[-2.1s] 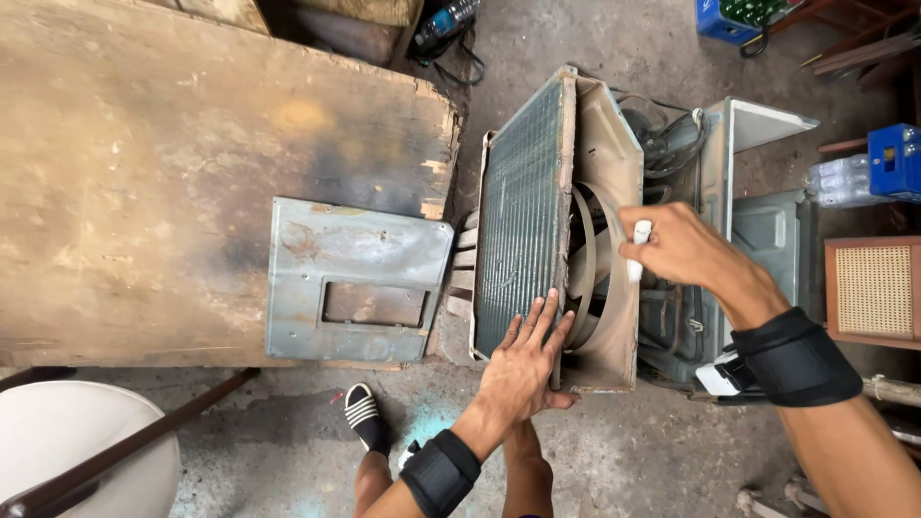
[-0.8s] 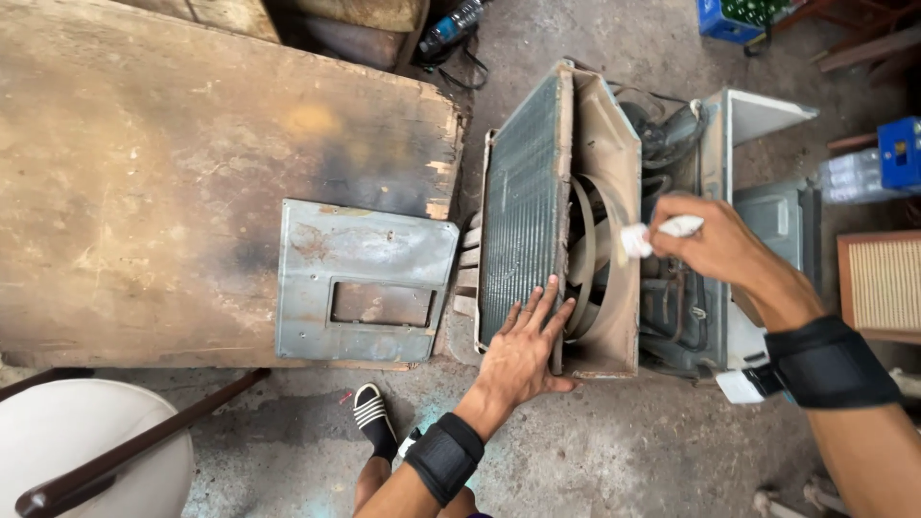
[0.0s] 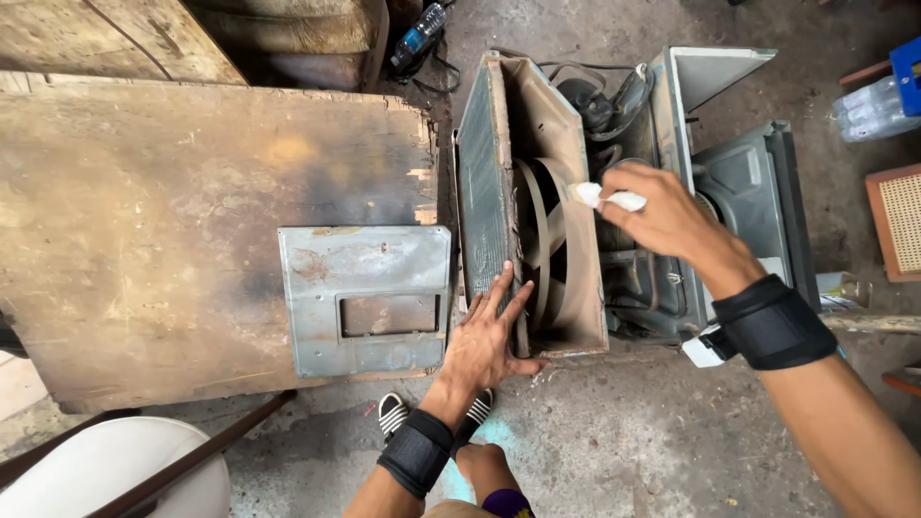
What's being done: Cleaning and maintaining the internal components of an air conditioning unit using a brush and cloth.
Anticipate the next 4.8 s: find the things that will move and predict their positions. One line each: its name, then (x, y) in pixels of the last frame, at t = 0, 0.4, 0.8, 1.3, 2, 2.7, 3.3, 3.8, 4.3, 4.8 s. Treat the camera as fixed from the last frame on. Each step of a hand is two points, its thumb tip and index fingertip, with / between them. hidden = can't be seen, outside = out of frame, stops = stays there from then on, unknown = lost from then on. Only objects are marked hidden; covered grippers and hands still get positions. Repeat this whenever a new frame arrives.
white-handled paintbrush: (603, 197) (594, 290) (596, 337) (563, 318) (577, 231) (574, 256) (570, 201) (565, 226) (554, 256) (589, 338)
left hand: (546, 377)/(527, 278) (544, 374)/(523, 280) (597, 361)/(589, 296) (587, 326)/(570, 321) (592, 234)/(579, 220) (585, 265)/(583, 256) (586, 209)/(576, 199) (576, 247)/(567, 230) (565, 280)/(558, 262) (607, 352)/(604, 333)
right hand: (601, 207)/(606, 199) (583, 300)/(592, 293) (596, 348)/(592, 331) (651, 314)/(648, 304) (634, 315)/(639, 312) (632, 317)/(636, 313) (632, 317)/(637, 314) (637, 318)/(640, 313) (633, 316)/(637, 316) (589, 361)/(598, 305)

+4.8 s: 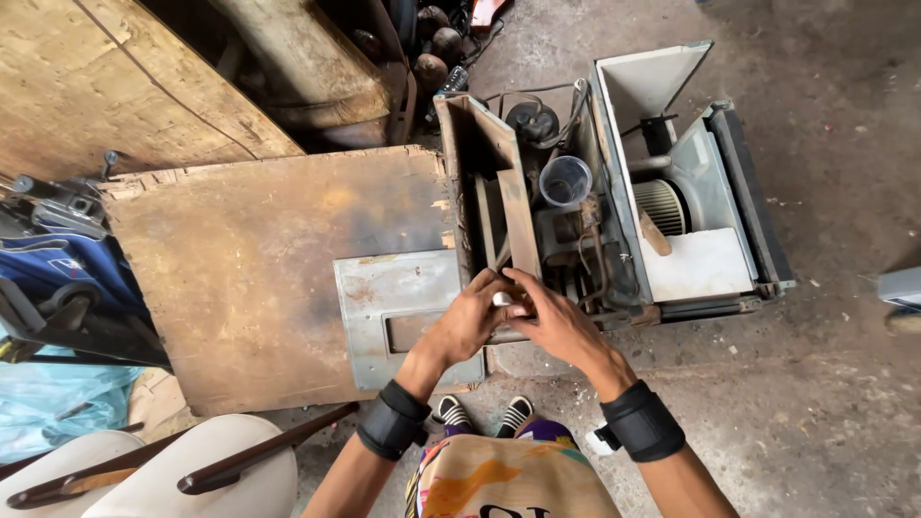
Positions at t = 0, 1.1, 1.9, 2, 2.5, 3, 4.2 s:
white-handled paintbrush: (502, 299) (491, 227) (489, 241) (493, 255) (484, 245) (488, 234) (519, 248)
left hand: (515, 309)/(518, 294) (491, 271)/(489, 268) (496, 274)/(488, 272) (491, 276)/(486, 273) (496, 275)/(484, 273) stops
right hand: (509, 322)/(509, 270) (484, 230)/(492, 225) (477, 234)/(490, 233) (481, 242)/(495, 246) (469, 233)/(487, 236) (476, 227)/(494, 233) (519, 230)/(525, 239)

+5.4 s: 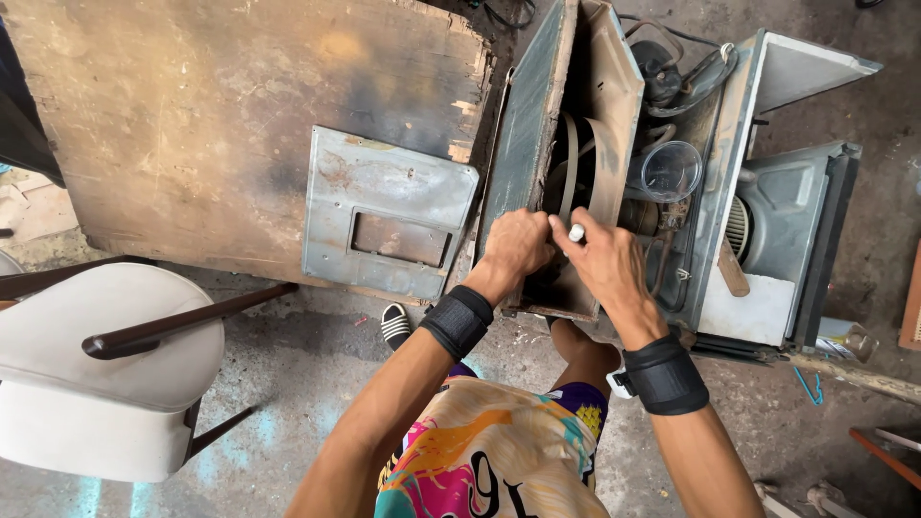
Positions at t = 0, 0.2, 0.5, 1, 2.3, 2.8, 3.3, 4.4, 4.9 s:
white-handled paintbrush: (576, 233) (575, 244) (579, 236) (585, 220) (580, 247) (580, 250) (607, 230) (602, 251) (608, 272)
right hand: (555, 222)/(580, 230) (561, 217)/(579, 234) (566, 220)/(582, 230) (573, 213)/(593, 214) (573, 233)/(585, 236) (575, 240)/(583, 244) (614, 221)/(615, 229) (609, 244)/(611, 250) (607, 278)/(617, 266)

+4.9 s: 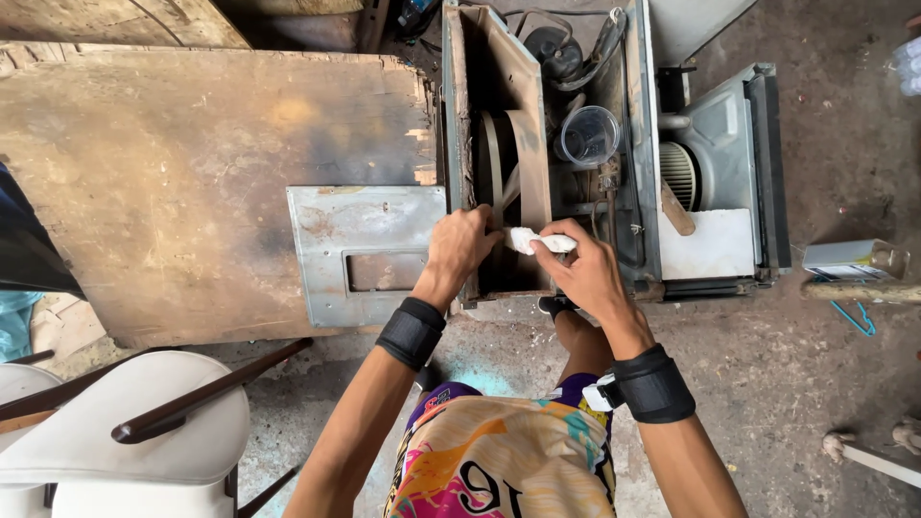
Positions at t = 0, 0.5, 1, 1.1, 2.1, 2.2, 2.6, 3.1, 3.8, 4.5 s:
white-handled paintbrush: (537, 242) (555, 214) (522, 223) (515, 222) (505, 226) (505, 229) (516, 231) (531, 205) (528, 218) (518, 209)
left hand: (503, 233)/(488, 222) (503, 214)/(491, 211) (497, 234)/(488, 228) (497, 235)/(489, 228) (490, 232)/(484, 230) (496, 229)/(487, 229) (496, 230)/(493, 228) (491, 237)/(486, 227) (495, 227)/(487, 223) (497, 244)/(487, 237)
right hand: (536, 247)/(544, 234) (558, 230)/(564, 213) (515, 230)/(525, 214) (504, 229)/(517, 213) (499, 234)/(511, 224) (500, 223)/(509, 217) (515, 232)/(520, 224) (535, 216)/(539, 202) (529, 225)/(535, 210) (525, 213)/(523, 202)

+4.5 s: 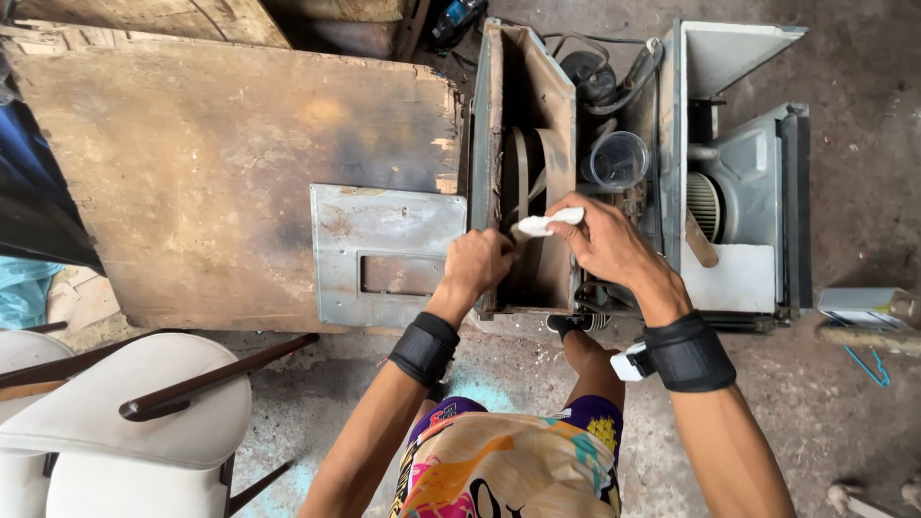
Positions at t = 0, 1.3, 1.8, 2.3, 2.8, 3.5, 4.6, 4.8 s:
white-handled paintbrush: (545, 223) (549, 198) (545, 227) (547, 222) (547, 254) (578, 222) (586, 201) (599, 217)
left hand: (517, 255)/(508, 247) (521, 250)/(503, 248) (519, 258)/(507, 247) (512, 259)/(505, 251) (509, 258)/(498, 251) (516, 258)/(504, 250) (515, 234)/(502, 222) (532, 231)/(544, 189)
right hand: (552, 228)/(551, 216) (554, 211)/(558, 194) (543, 219)/(558, 221) (546, 216)/(556, 217) (548, 239)/(554, 246) (579, 210)/(586, 211) (588, 211)/(593, 199) (607, 226)/(613, 217)

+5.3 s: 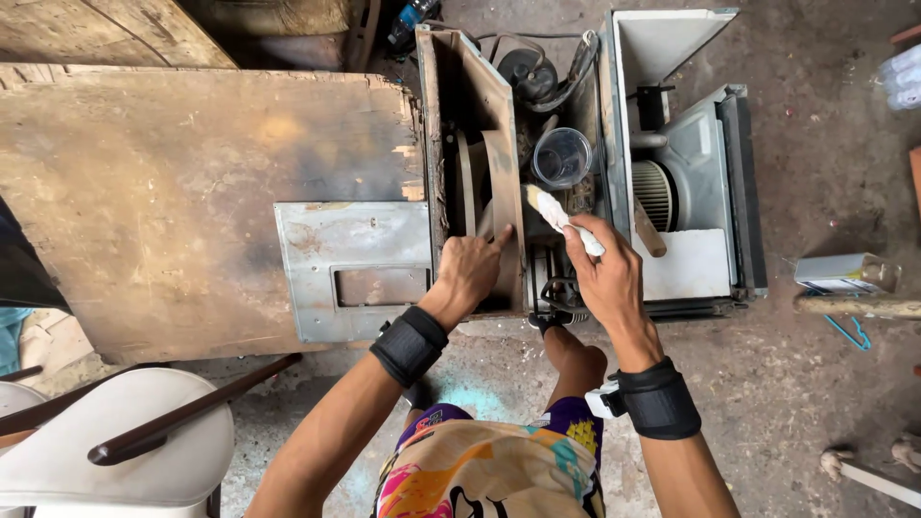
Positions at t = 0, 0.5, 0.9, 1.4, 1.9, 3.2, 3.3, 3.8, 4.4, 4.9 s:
white-handled paintbrush: (561, 219) (529, 247) (540, 211) (548, 235) (541, 223) (547, 217) (546, 227) (521, 208) (528, 220) (512, 218)
left hand: (484, 256)/(507, 223) (475, 261)/(460, 246) (476, 262)/(460, 250) (475, 261)/(459, 249) (473, 259)/(457, 248) (474, 261)/(458, 248) (474, 261)/(458, 248) (473, 260)/(457, 248) (470, 259)/(456, 242) (466, 253)/(450, 244)
right hand: (568, 233)/(577, 218) (528, 236)/(534, 238) (547, 208)/(550, 198) (554, 241)/(553, 226) (546, 218)/(547, 210) (547, 205)/(549, 199) (542, 214)/(548, 209) (524, 212)/(526, 194) (529, 211)/(535, 202) (519, 231)/(514, 219)

